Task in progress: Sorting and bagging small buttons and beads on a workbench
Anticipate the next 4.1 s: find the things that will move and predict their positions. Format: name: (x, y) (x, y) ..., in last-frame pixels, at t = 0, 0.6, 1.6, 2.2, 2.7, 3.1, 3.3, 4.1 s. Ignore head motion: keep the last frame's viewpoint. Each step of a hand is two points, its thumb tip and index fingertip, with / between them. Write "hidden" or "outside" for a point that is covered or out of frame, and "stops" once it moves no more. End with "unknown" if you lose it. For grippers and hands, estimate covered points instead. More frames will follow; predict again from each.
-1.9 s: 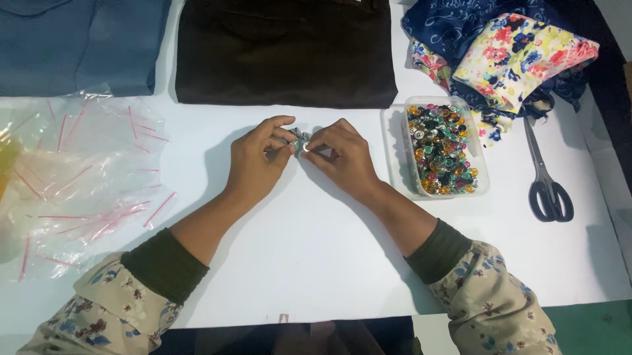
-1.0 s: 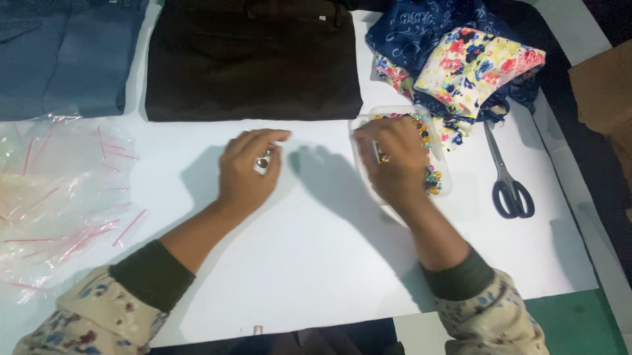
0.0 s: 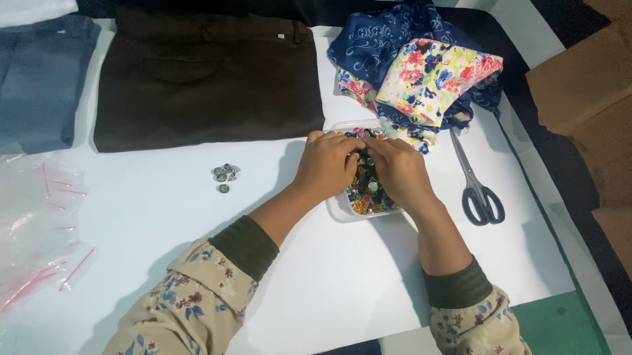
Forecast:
left hand: (355, 155)/(362, 146) (368, 172)/(369, 153) (353, 153)/(369, 141) (355, 154)/(365, 139) (357, 165)/(366, 152) (365, 197)/(368, 172) (364, 188)/(365, 173) (363, 165)/(371, 155)
right hand: (371, 153)/(363, 140) (374, 154)/(365, 143) (379, 165)/(367, 134) (382, 157)/(369, 132) (381, 163)/(372, 148) (374, 197)/(371, 162) (378, 191)/(375, 163) (384, 168)/(372, 151)

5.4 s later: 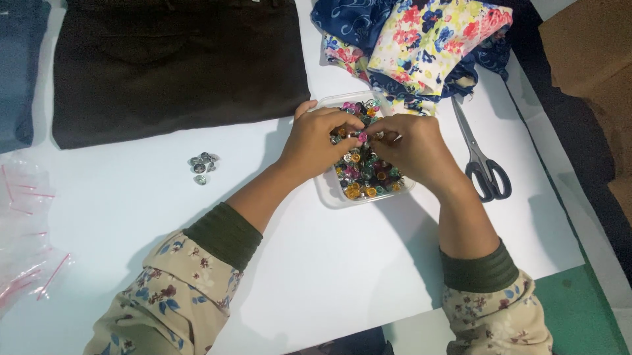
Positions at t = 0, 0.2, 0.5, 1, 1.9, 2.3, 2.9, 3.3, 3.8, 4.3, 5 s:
left hand: (358, 142)/(361, 129) (358, 135)/(361, 128) (355, 130)/(359, 120) (354, 151)/(350, 144) (357, 126)/(359, 115) (347, 147)/(347, 142) (348, 149)/(343, 148) (348, 139)/(348, 137) (354, 123)/(356, 118) (357, 127)/(363, 122) (187, 188)/(190, 180)
right hand: (375, 149)/(365, 132) (379, 145)/(369, 130) (372, 143)/(362, 129) (376, 157)/(361, 134) (372, 132)/(368, 116) (379, 125)/(371, 114) (381, 116)/(373, 111) (365, 129)/(364, 121) (365, 140)/(360, 131) (369, 125)/(369, 120) (218, 198)/(220, 198)

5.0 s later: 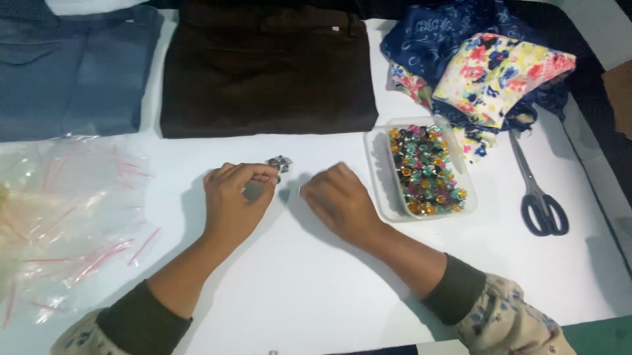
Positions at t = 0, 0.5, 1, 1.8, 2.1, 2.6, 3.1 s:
dark round metallic button: (300, 191) (283, 183) stops
right hand: (302, 193)/(304, 193) (289, 181)/(289, 176) (302, 171)/(288, 168) (304, 176)/(288, 169) (302, 175)/(286, 172) (304, 175)/(289, 172) (302, 178)/(284, 165)

